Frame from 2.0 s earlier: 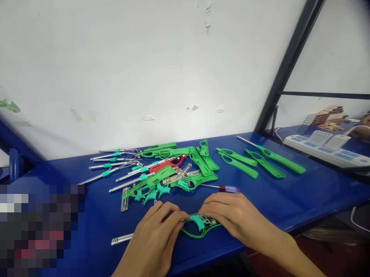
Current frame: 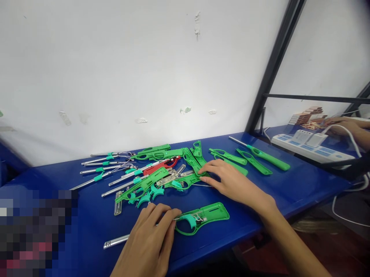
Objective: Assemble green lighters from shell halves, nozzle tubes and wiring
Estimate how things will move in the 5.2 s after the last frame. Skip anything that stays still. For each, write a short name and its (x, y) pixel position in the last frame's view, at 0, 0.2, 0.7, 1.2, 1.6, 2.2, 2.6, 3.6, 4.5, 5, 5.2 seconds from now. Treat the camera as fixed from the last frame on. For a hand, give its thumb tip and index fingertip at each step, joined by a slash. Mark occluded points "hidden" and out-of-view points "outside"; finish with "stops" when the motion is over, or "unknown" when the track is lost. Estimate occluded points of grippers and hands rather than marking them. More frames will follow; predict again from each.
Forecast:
green shell half cover: (202, 162) (202, 162) (202, 162) (202, 162) (202, 162) (204, 162) (217, 156) (201, 206) (229, 189) (243, 180) (243, 180)
green shell half: (195, 164) (198, 165) (206, 162) (220, 159) (218, 161) (216, 162) stops
left hand: (172, 221)/(183, 208) (171, 223)/(182, 207) (172, 223)/(183, 210) (171, 223)/(184, 215) (172, 222)/(183, 214) (171, 223)/(183, 214) (169, 220)/(180, 207) (164, 217)/(176, 199) (148, 207)/(155, 197) (136, 217)/(145, 217) (137, 218)/(143, 223)
right hand: (202, 177)/(199, 175) (203, 178)/(207, 178) (210, 165)/(211, 165) (219, 165)/(218, 163) (214, 171)/(213, 172) (212, 169)/(213, 171) (221, 156)/(221, 158) (232, 195)/(220, 181) unknown

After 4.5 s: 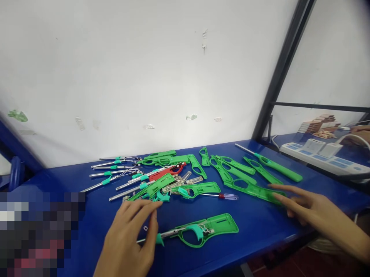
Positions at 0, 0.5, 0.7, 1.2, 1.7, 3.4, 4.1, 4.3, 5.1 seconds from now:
green shell half cover: (239, 199) (254, 190) stops
green shell half with teal trigger: (198, 189) (198, 189) (198, 194) (196, 203) (197, 205) (205, 203) stops
clear plastic gas tank: hidden hidden hidden hidden (187, 182) (212, 238) (208, 243) (208, 244) (225, 222)
small metal clip: (146, 229) (146, 229) (146, 225) (146, 218) (147, 212) hidden (198, 245) (199, 246) hidden
left hand: (155, 213)/(162, 204) (143, 224)/(150, 224) (143, 225)/(148, 231) (142, 216)/(145, 227) (147, 212)/(148, 218) unknown

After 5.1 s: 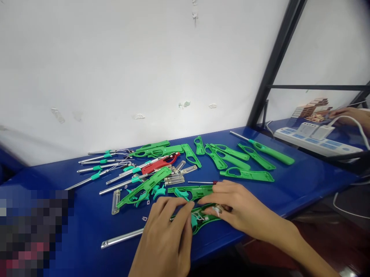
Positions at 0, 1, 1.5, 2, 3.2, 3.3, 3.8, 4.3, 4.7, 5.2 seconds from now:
clear plastic gas tank: (219, 209) (217, 198) (217, 203) (215, 206) (213, 209) stops
left hand: (184, 216)/(197, 203) (191, 211)/(200, 207) (193, 211)/(202, 206) (194, 213)/(201, 208) (195, 213)/(204, 210) (195, 214)/(203, 211) (194, 216)/(203, 214) (196, 216)/(202, 218) (193, 217)/(201, 213) (192, 218)/(203, 210)
right hand: (206, 209)/(199, 206) (215, 197)/(209, 199) (211, 207)/(207, 201) (211, 211)/(206, 204) (212, 204)/(213, 214) (212, 205)/(212, 213) (213, 207)/(212, 212) (212, 206)/(211, 212) (211, 213)/(206, 212) (211, 211)/(204, 213)

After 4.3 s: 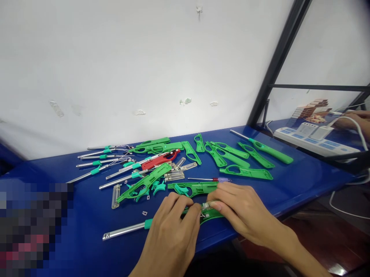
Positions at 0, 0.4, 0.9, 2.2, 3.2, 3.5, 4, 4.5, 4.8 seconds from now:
clear plastic gas tank: (211, 205) (213, 204) (212, 205) (211, 206) (213, 202) (213, 198) (211, 206) stops
left hand: (195, 211)/(202, 213) (192, 213)/(200, 208) (191, 213)/(202, 206) (192, 212)/(200, 209) (195, 213)/(200, 200) (196, 226)/(194, 206) (194, 223)/(195, 212) (193, 222)/(196, 211) (192, 222)/(202, 212)
right hand: (211, 201)/(210, 208) (210, 209)/(205, 208) (210, 207)/(203, 209) (212, 209)/(202, 205) (213, 204)/(206, 203) (213, 200)/(205, 197) (211, 201)/(206, 207) (210, 205)/(207, 210) (210, 205)/(206, 209)

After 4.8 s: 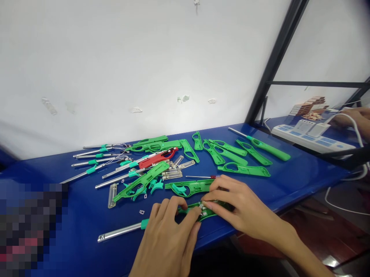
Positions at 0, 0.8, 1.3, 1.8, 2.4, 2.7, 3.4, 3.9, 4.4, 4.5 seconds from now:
green lighter body with nozzle tube and teal trigger: (186, 215) (184, 213) (184, 212) (182, 213) (180, 213) (181, 213) (182, 213) (176, 217) stops
green shell half cover: (245, 169) (245, 169) (245, 169) (244, 169) (244, 169) (246, 170) (242, 158) (199, 205) (194, 202) (197, 193)
left hand: (189, 220)/(199, 210) (185, 220)/(193, 207) (186, 220)/(193, 208) (171, 211)/(178, 201) (161, 206)/(168, 198) (161, 208)/(168, 200) (160, 207)/(169, 194) (151, 221)/(162, 200) (156, 209)/(164, 200) (159, 208)/(166, 194)
right hand: (207, 203)/(204, 207) (215, 183)/(208, 184) (223, 183)/(215, 178) (246, 168)/(241, 162) (244, 173)/(241, 166) (243, 174)/(242, 168) (262, 165)/(256, 165) (202, 188)/(210, 206) (202, 213)/(193, 191) (206, 200)/(197, 185)

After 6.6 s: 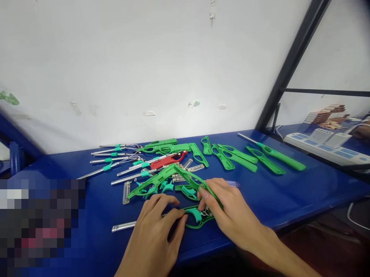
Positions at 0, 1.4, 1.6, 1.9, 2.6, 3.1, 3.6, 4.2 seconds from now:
green lighter body with nozzle tube and teal trigger: (191, 216) (191, 216) (190, 217) (190, 219) (190, 221) (192, 222) (197, 224) (197, 230)
green shell half cover: (201, 189) (206, 213) (205, 213) (205, 216) (205, 218) (209, 219) (214, 223) (214, 229)
left hand: (179, 212)/(186, 215) (171, 216)/(178, 206) (170, 215)/(180, 208) (170, 214)/(181, 209) (158, 224)/(164, 208) (159, 223)/(169, 216) (168, 219)/(180, 208) (165, 222)/(183, 215)
right hand: (201, 189)/(203, 209) (204, 225)/(195, 203) (204, 225)/(194, 202) (208, 224)/(198, 210) (210, 228)/(198, 210) (214, 228)/(201, 204) (222, 238)/(210, 210) (223, 242)/(210, 214)

